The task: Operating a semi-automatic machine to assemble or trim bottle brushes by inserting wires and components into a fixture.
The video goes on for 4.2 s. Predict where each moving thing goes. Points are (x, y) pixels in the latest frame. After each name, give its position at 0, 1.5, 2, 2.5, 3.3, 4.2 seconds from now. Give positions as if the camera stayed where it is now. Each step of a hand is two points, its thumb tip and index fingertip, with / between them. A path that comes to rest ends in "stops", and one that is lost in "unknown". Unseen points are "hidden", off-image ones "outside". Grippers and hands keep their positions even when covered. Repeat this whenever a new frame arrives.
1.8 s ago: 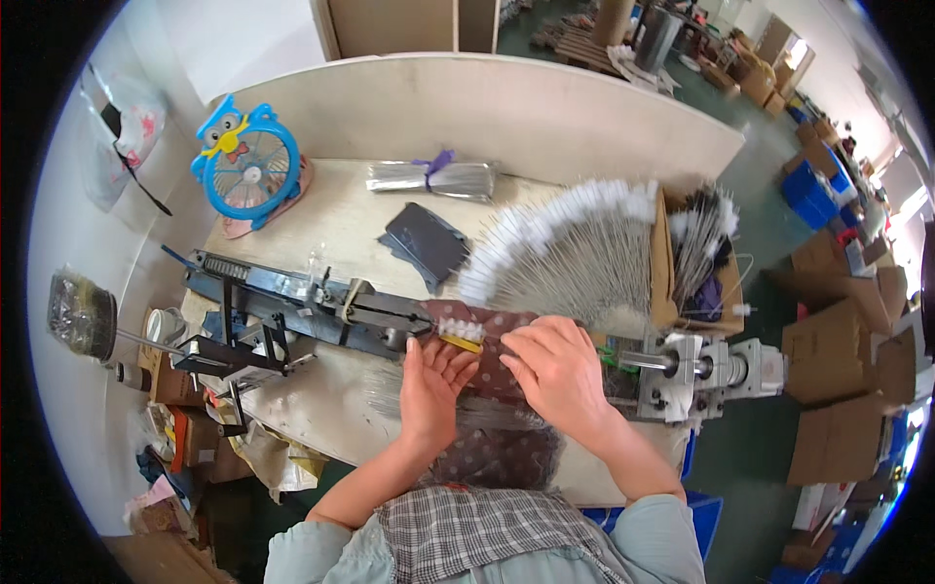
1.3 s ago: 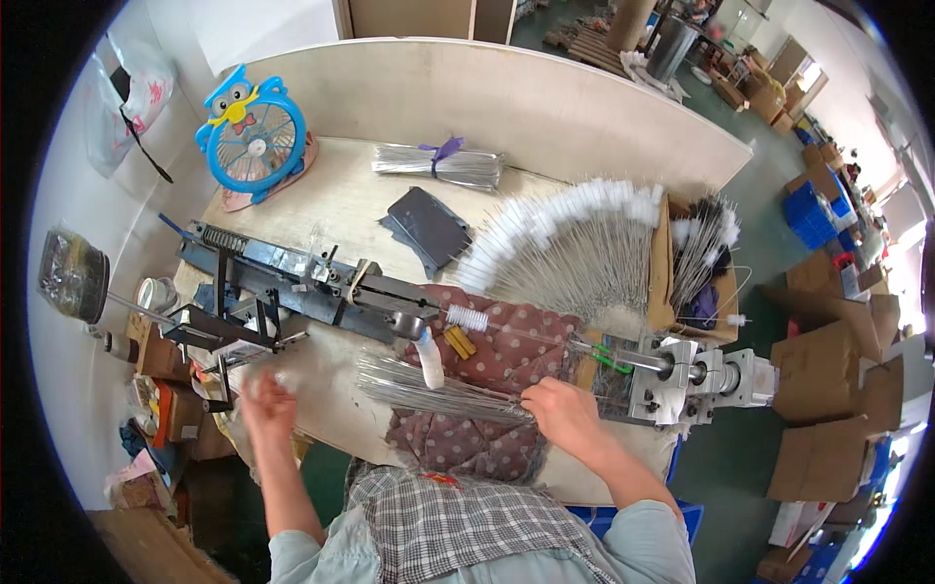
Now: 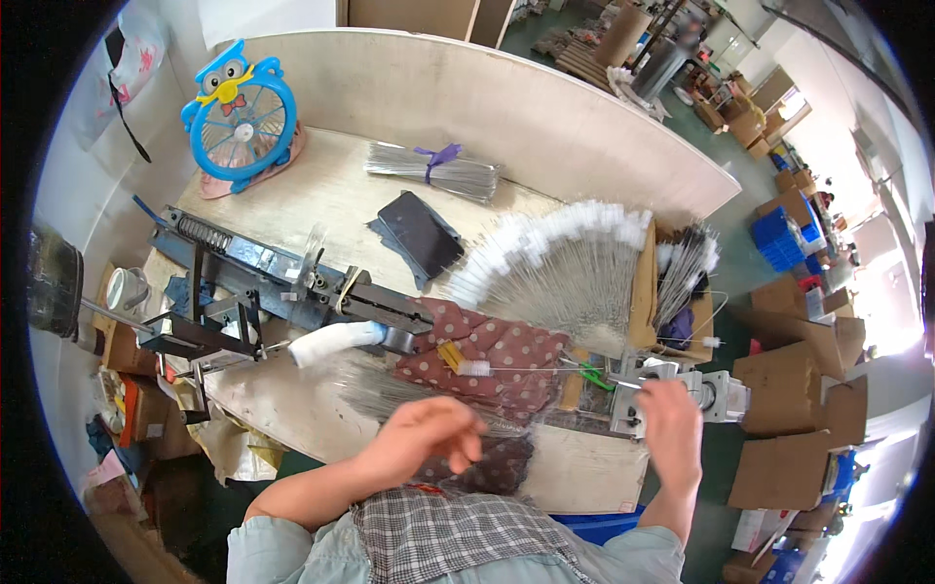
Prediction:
small yellow brass bristle clip: (450, 355) (450, 355) (443, 360) (454, 367) (507, 336) (469, 331)
white-wrapped clamp lever: (336, 340) (437, 382) (435, 372) (434, 381) stops
wire-stem bottle brush: hidden (542, 365) (479, 345) stops
white bristle tuft: hidden hidden hidden hidden (500, 347) (459, 330)
left hand: (449, 394)/(469, 422) (435, 364)/(418, 380) (440, 377)/(437, 371) (271, 351)/(281, 355) (487, 354)/(495, 359) (449, 332)/(461, 345)
right hand: (643, 399)/(643, 390) (436, 331)/(442, 327) (473, 376)/(477, 369) (453, 381)/(465, 369) (529, 345)/(529, 331) (475, 326)/(476, 319)

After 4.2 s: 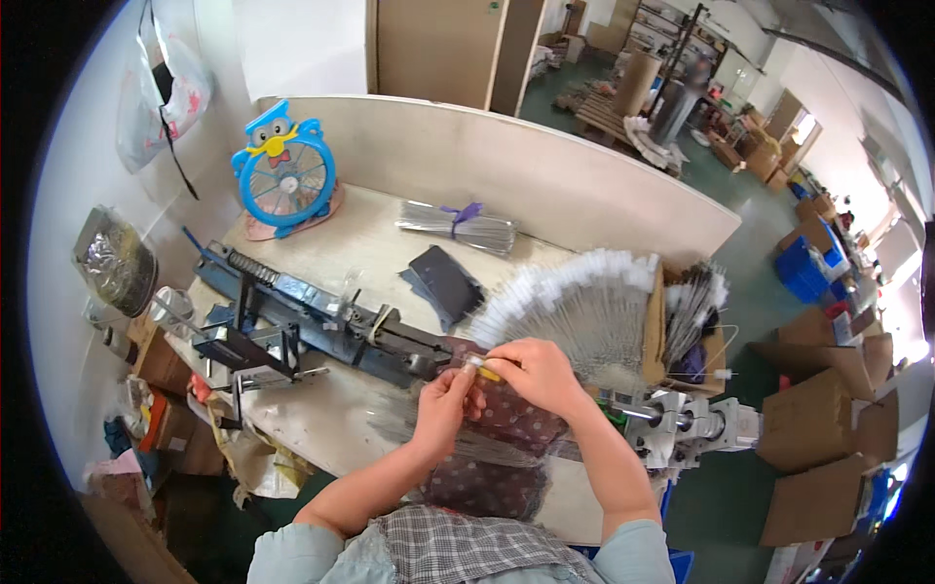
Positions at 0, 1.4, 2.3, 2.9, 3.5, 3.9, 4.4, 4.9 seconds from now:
small yellow brass bristle clip: (488, 372) hidden (476, 370) (466, 393) stops
white-wrapped clamp lever: (448, 399) (448, 399) (448, 399) (448, 399) (448, 399) (448, 399) (387, 373) (442, 401)
wire-stem bottle brush: (467, 361) (467, 361) (467, 361) (467, 361) (467, 361) (467, 361) (467, 361) (500, 384)
wire-stem bottle brush: hidden hidden hidden hidden (492, 431) (497, 433) (517, 431) (587, 379)
white bristle tuft: (473, 362) (470, 367) (475, 367) (490, 372) (490, 372) (490, 372) (490, 372) (492, 383)
left hand: (468, 369)/(479, 382) (464, 373)/(470, 365) (449, 366)/(470, 368) (451, 395)/(457, 386) (200, 395)/(210, 400) (405, 415)/(417, 407) (404, 396)/(431, 413) (559, 401)/(562, 396)
right hand: (491, 364)/(492, 359) (483, 384)/(480, 362) (500, 387)/(506, 366) (517, 448)/(520, 438) (548, 448)/(549, 447) (557, 455)/(550, 447) (612, 446)/(602, 428) (613, 379)/(612, 366)

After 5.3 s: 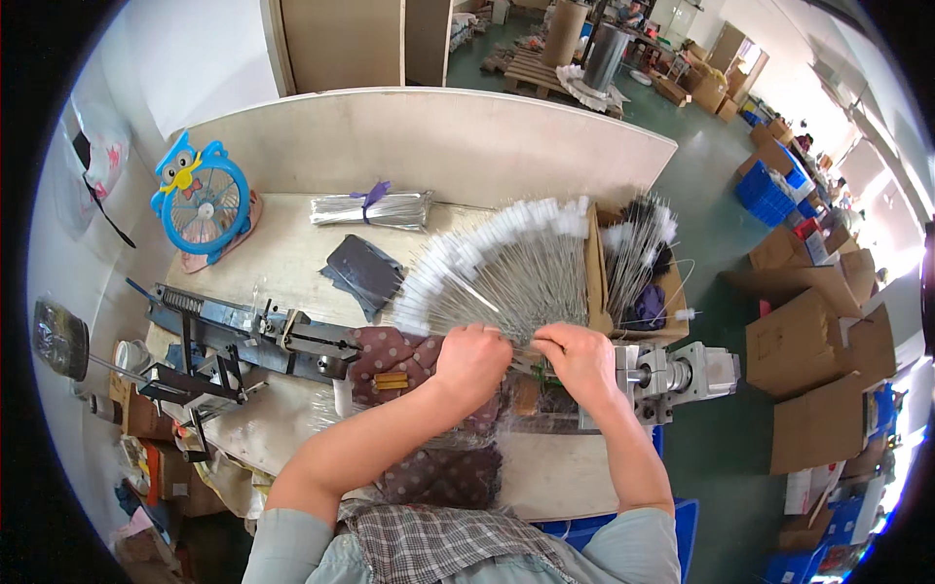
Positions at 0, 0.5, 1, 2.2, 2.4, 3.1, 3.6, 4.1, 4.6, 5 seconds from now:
small yellow brass bristle clip: (390, 381) (390, 381) (390, 381) (410, 386) (407, 391) (450, 366) (397, 337) (405, 350) (393, 354) (391, 355)
white-wrapped clamp lever: (343, 397) (343, 397) (280, 374) (352, 395) stops
wire-stem bottle brush: (523, 346) (500, 358) (457, 370) (373, 358) stops
white bristle tuft: hidden hidden hidden hidden hidden (419, 366) (376, 352) (348, 356) stops
left hand: (492, 362)/(492, 357) (470, 369)/(479, 352) (282, 370)/(316, 388) (254, 392)/(267, 397) (249, 397)/(259, 401) (436, 368)/(446, 369) (386, 360)/(396, 363) (364, 353)/(399, 353) (382, 360)/(387, 361) (386, 362)/(389, 359)
right hand: (538, 343)/(541, 338) (512, 371)/(518, 364) (373, 355)/(376, 351) (413, 396)/(423, 384) (415, 396)/(422, 383) (468, 367)/(466, 353) (408, 345)/(412, 337) (402, 361)/(405, 342) (403, 367)/(397, 349) (407, 372)/(399, 351)

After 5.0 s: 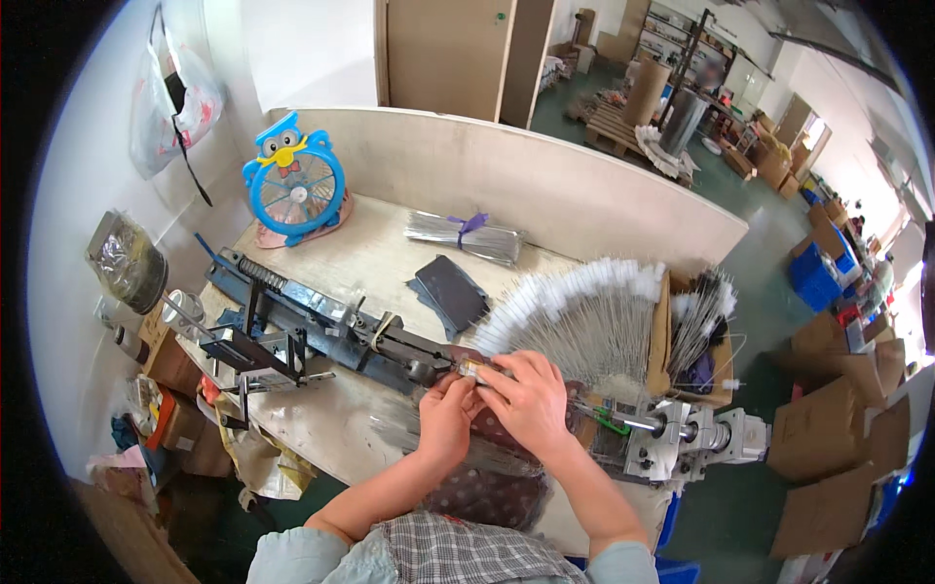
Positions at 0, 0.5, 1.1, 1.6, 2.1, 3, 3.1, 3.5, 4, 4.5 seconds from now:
white-wrapped clamp lever: (449, 402) (449, 402) (449, 402) (449, 402) (449, 402) (449, 402) (449, 402) (402, 382) stops
wire-stem bottle brush: (467, 369) (467, 369) (467, 369) (467, 369) (467, 369) (467, 369) (467, 369) (467, 369) (499, 404) hidden
wire-stem bottle brush: hidden hidden hidden hidden hidden (508, 444) (506, 445) (505, 449) (598, 336) (571, 398)
white bristle tuft: (467, 369) (464, 368) (467, 370) (465, 371) (499, 371) (499, 371) (499, 371) (499, 371) (491, 402) hidden
left hand: (468, 380)/(471, 377) (470, 379)/(476, 379) (471, 380)/(477, 372) (441, 373)/(472, 373) (451, 396)/(464, 389) (336, 412)/(349, 406) (405, 409)/(418, 401) (398, 379)/(428, 395) (580, 418)/(582, 408) (552, 402)/(554, 392)
right hand: (488, 392)/(487, 371) (492, 387)/(493, 370) (493, 389)/(494, 371) (507, 397)/(511, 379) (522, 431)/(527, 426) (566, 459)/(560, 453) (567, 462)/(557, 451) (577, 462)/(574, 448) (637, 394)/(636, 381) (576, 405)/(578, 400)

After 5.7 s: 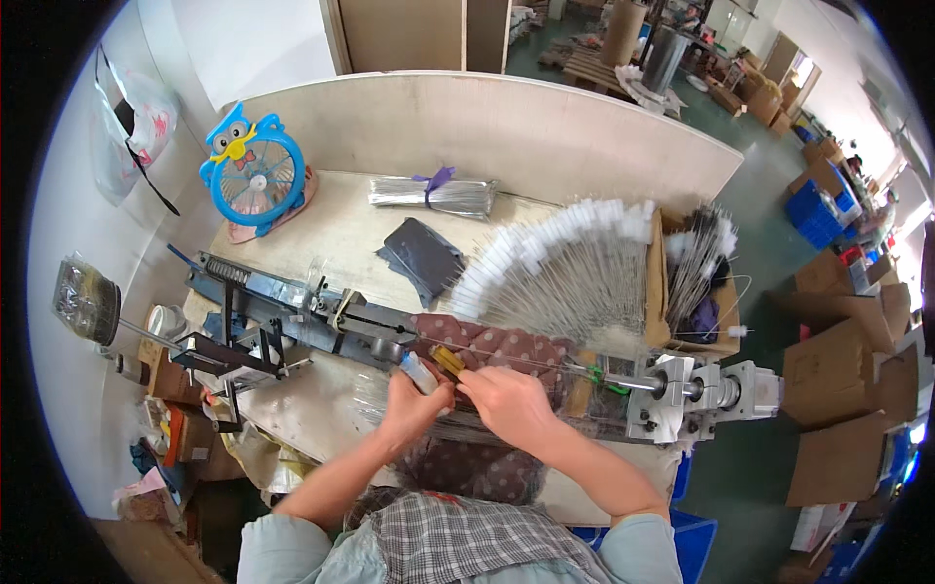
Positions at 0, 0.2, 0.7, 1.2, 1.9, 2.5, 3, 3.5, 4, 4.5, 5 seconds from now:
small yellow brass bristle clip: (449, 361) (447, 368) (444, 385) (495, 344) (476, 337) (462, 345) (456, 342) (449, 339) (458, 342) stops
white bristle tuft: hidden hidden hidden (444, 365) (439, 341) (425, 345) stops
left hand: (440, 380)/(438, 378) (426, 387)/(410, 380) (288, 372)/(298, 375) (450, 375)/(460, 378) (438, 348)/(448, 352) (419, 338)/(460, 345) (430, 342)/(447, 342) (448, 349)/(445, 344) (444, 350)/(447, 344) (447, 348)/(448, 345) (428, 344)/(443, 340)
right hand: (463, 385)/(461, 371) (448, 379)/(454, 373) (448, 392)/(455, 380) (509, 352)/(509, 339) (497, 347)/(495, 335) (461, 345)/(464, 335) (455, 350)/(452, 329) (466, 359)/(458, 339) (462, 355)/(460, 334) (471, 358)/(469, 342) (463, 356)/(465, 338)

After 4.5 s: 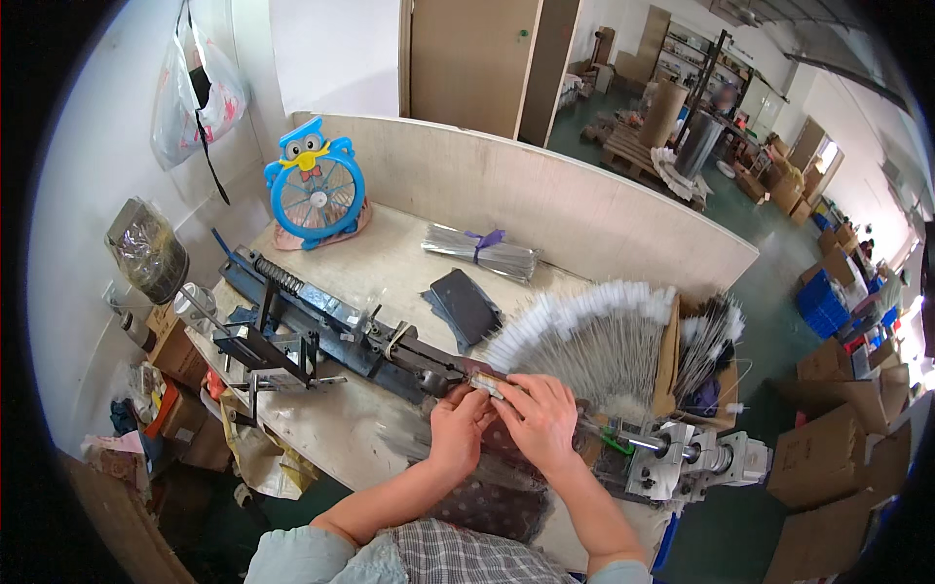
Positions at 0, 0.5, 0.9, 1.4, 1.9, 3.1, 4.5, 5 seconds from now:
small yellow brass bristle clip: (488, 385) (488, 387) (490, 392) (486, 407) stops
white-wrapped clamp lever: (449, 409) (449, 409) (449, 409) (449, 409) (449, 409) (449, 409) (468, 424) (459, 420)
thin metal wire stem: hidden hidden hidden hidden (505, 460) (712, 385) (560, 421) (523, 402)
left hand: (481, 390)/(481, 388) (463, 384)/(477, 383) (439, 382)/(479, 386) (455, 411)/(463, 402) (212, 386)/(224, 392) (515, 449)/(522, 460) (454, 406)/(450, 423) (465, 409)/(466, 419)
right hand: (502, 403)/(504, 387) (495, 400)/(501, 384) (515, 414)/(518, 399) (548, 445)/(549, 431) (556, 483)/(558, 475) (679, 424)/(679, 411) (471, 382)/(475, 379) (502, 434)/(502, 419)

